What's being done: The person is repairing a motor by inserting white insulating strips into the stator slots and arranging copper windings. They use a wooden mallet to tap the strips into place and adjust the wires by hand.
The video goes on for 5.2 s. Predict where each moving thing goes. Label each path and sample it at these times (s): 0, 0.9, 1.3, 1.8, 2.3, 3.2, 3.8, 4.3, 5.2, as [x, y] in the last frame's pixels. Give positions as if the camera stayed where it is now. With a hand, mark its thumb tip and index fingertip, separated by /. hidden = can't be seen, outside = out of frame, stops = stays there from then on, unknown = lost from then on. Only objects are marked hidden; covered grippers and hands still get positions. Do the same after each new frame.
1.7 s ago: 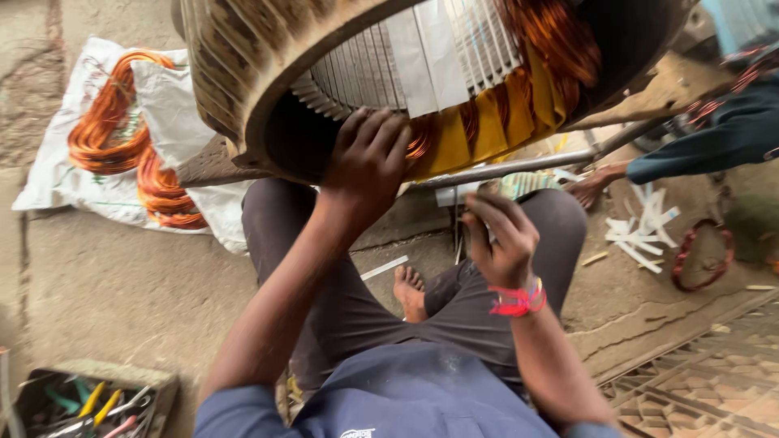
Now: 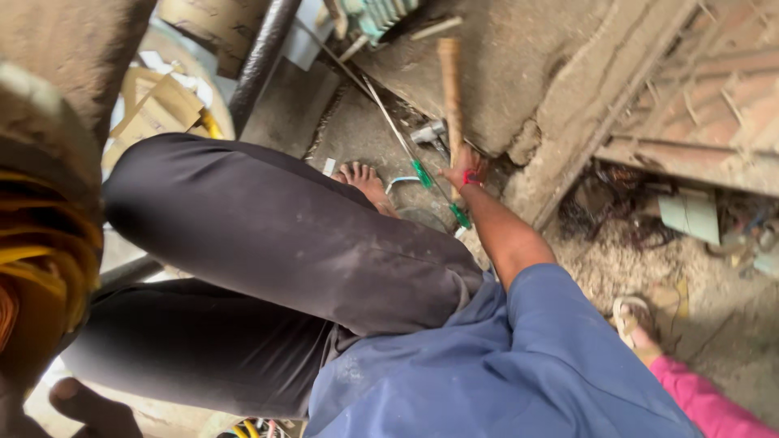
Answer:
thick wooden stick: [453, 112] [453, 112] [453, 112] hidden hidden outside [382, 92] [382, 50] [419, 31]
steel hammer: [435, 140] hidden hidden hidden hidden [537, 109] [448, 190] [444, 184] outside
left hand: [149, 382]/[123, 378] [244, 365]/[213, 357] [227, 375]/[194, 379] [247, 370]/[215, 380] [263, 352]/[241, 351] [453, 323]/[359, 208] [203, 327]/[215, 282] [187, 323]/[183, 313] [221, 289]/[241, 285]
right hand: [435, 167]/[462, 145] [376, 231]/[385, 216] [388, 242]/[396, 231] [413, 252]/[420, 244] [414, 237]/[416, 236] [492, 215]/[506, 161] [403, 220]/[446, 129] [445, 199]/[413, 180] outside

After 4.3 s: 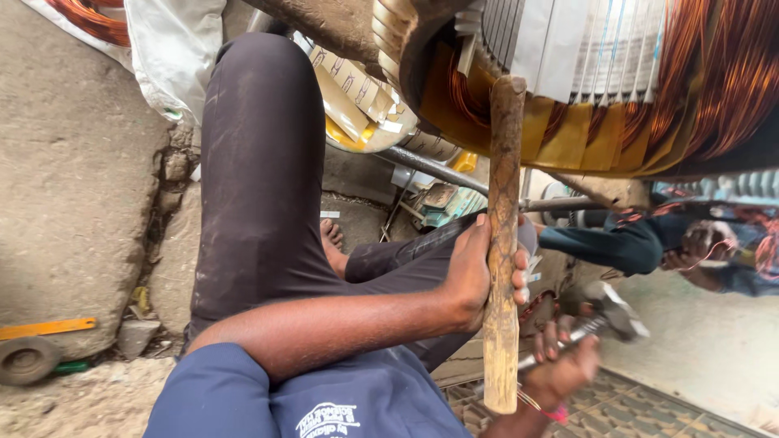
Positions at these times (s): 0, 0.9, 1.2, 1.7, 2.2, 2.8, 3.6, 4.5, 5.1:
thick wooden stick: [503, 243] [495, 252] [509, 234] [492, 216] [487, 213] [504, 216] [500, 218] [495, 223] [498, 226]
steel hammer: [587, 328] [589, 165] [736, 243] [550, 174] [733, 326] [707, 249] [637, 288] [641, 284] [645, 279]
left hand: [482, 214]/[520, 224] [478, 222]/[511, 245] [504, 224]/[520, 239] [487, 209]/[502, 235] [479, 200]/[490, 224] [480, 212]/[485, 234] [456, 203]/[465, 229] [451, 185]/[460, 219] [442, 181]/[470, 222]
right hand: [602, 335]/[590, 317] [573, 186]/[595, 155] [738, 253]/outside [566, 202]/[592, 177] [709, 265]/[732, 258] [623, 249]/[652, 234] [587, 231]/[582, 225] [655, 281]/[663, 281] [652, 288]/[641, 277]

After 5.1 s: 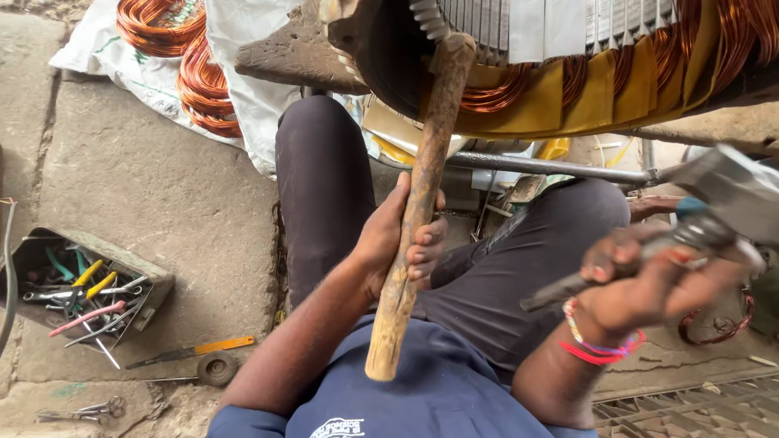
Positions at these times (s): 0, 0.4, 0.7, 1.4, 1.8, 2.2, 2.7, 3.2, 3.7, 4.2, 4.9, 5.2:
thick wooden stick: [420, 207] [428, 204] [434, 221] [429, 213] [421, 206] [430, 221] [428, 214] [436, 211] [436, 203] [423, 215] [567, 257] [602, 320]
steel hammer: [682, 240] [573, 170] [617, 187] [535, 174] [674, 261] [600, 201] [705, 302] [644, 215] [558, 180] [675, 228] [620, 273] [591, 325]
left hand: [405, 172]/[443, 207] [405, 173]/[443, 205] [418, 184]/[454, 220] [409, 180]/[446, 213] [403, 175]/[439, 207] [414, 192]/[451, 226] [412, 182]/[446, 214] [423, 178]/[455, 212] [421, 175]/[454, 206] [405, 186]/[439, 214] [555, 274]/[567, 256] [522, 260]/[556, 230]
right hand: [684, 250]/[682, 237] [558, 176]/[580, 162] [598, 192]/[617, 176] [526, 184]/[543, 160] [585, 188]/[609, 170] [593, 204]/[611, 188] outside/[754, 282] [621, 225]/[613, 224] [547, 187]/[561, 174] [580, 188]/[614, 168] [561, 305]/[634, 250] [566, 337]/[606, 311]

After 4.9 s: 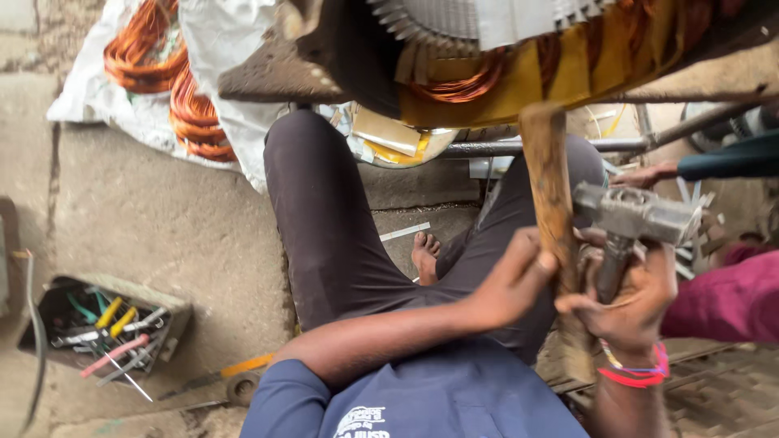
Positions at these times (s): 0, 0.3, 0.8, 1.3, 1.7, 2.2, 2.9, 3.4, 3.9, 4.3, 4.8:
thick wooden stick: [557, 237] [623, 297] [562, 307] [545, 277] [532, 255] [518, 229] [518, 229] [526, 233] [685, 287] [497, 218] [449, 206]
steel hammer: [618, 246] [616, 303] hidden hidden hidden hidden [508, 242] [521, 251] [696, 324] [704, 295] outside
left hand: [548, 256]/[563, 237] [517, 247]/[545, 211] [467, 168]/[446, 108] [484, 135]/[459, 86] [491, 139]/[475, 82] [456, 189]/[451, 168] [473, 201]/[468, 189] [459, 200]/[464, 194] [617, 326]/[633, 261] [517, 255]/[517, 212] [433, 162]/[473, 165]
right hand: [558, 287]/[627, 220] [588, 319]/[628, 287] [519, 300]/[523, 311] [551, 287]/[567, 283] [502, 259]/[505, 258] [486, 253]/[485, 255] [489, 240]/[494, 242] [493, 244]/[503, 240] [628, 321]/[641, 311] [621, 288]/[632, 272] outside

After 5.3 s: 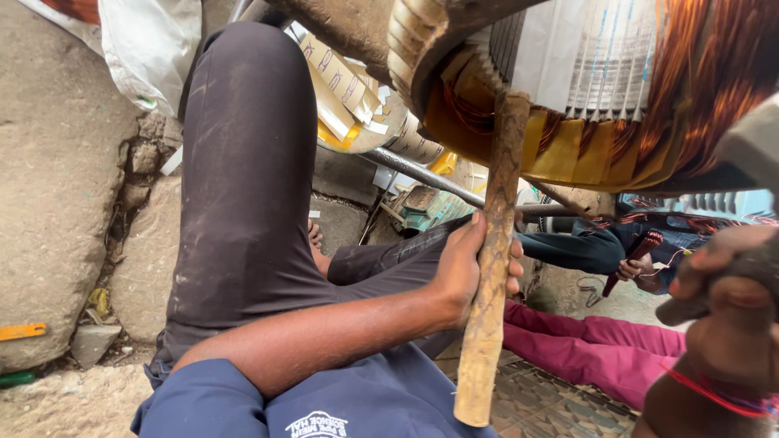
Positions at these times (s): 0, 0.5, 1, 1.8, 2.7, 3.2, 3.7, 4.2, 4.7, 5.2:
thick wooden stick: [493, 258] [499, 253] [523, 267] [488, 246] [507, 268] [520, 332] [442, 339] [406, 314] hidden hidden
steel hammer: [745, 262] [730, 299] [730, 208] [554, 183] [587, 267] [518, 310] [445, 333] hidden hidden hidden
left hand: [477, 207]/[513, 226] [482, 202]/[525, 218] [504, 222]/[549, 236] [488, 215]/[520, 242] [495, 254]/[504, 271] [509, 283]/[531, 276] [478, 221]/[522, 173] [484, 196]/[528, 144] [506, 192]/[530, 141] [561, 171]/[570, 101]
right hand: [738, 292]/[710, 294] [631, 228]/[639, 217] [681, 249]/[697, 230] [552, 216]/[563, 182] [573, 280]/[601, 252] [511, 341]/[519, 325] [449, 325]/[447, 326] [420, 326]/[419, 331] [454, 323]/[460, 322] [482, 293]/[492, 291]

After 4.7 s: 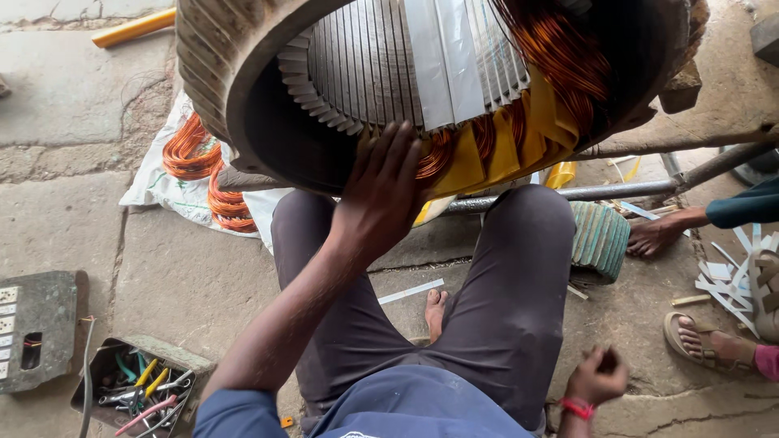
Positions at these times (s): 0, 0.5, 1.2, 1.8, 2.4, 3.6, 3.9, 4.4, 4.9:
left hand: [431, 194]/[413, 141] [492, 137]/[460, 69] [495, 143]/[470, 71] [496, 134]/[468, 69] [431, 150]/[418, 95] [404, 134]/[385, 79] [406, 134]/[388, 79] [411, 136]/[397, 78] [414, 134]/[397, 79]
right hand: [603, 344]/[614, 341] [594, 297]/[608, 290] [463, 296]/[461, 286] [452, 293]/[452, 284] [412, 315]/[413, 305] [397, 310]/[399, 302] [393, 311]/[400, 302] [396, 311]/[395, 302] [398, 317]/[397, 304]

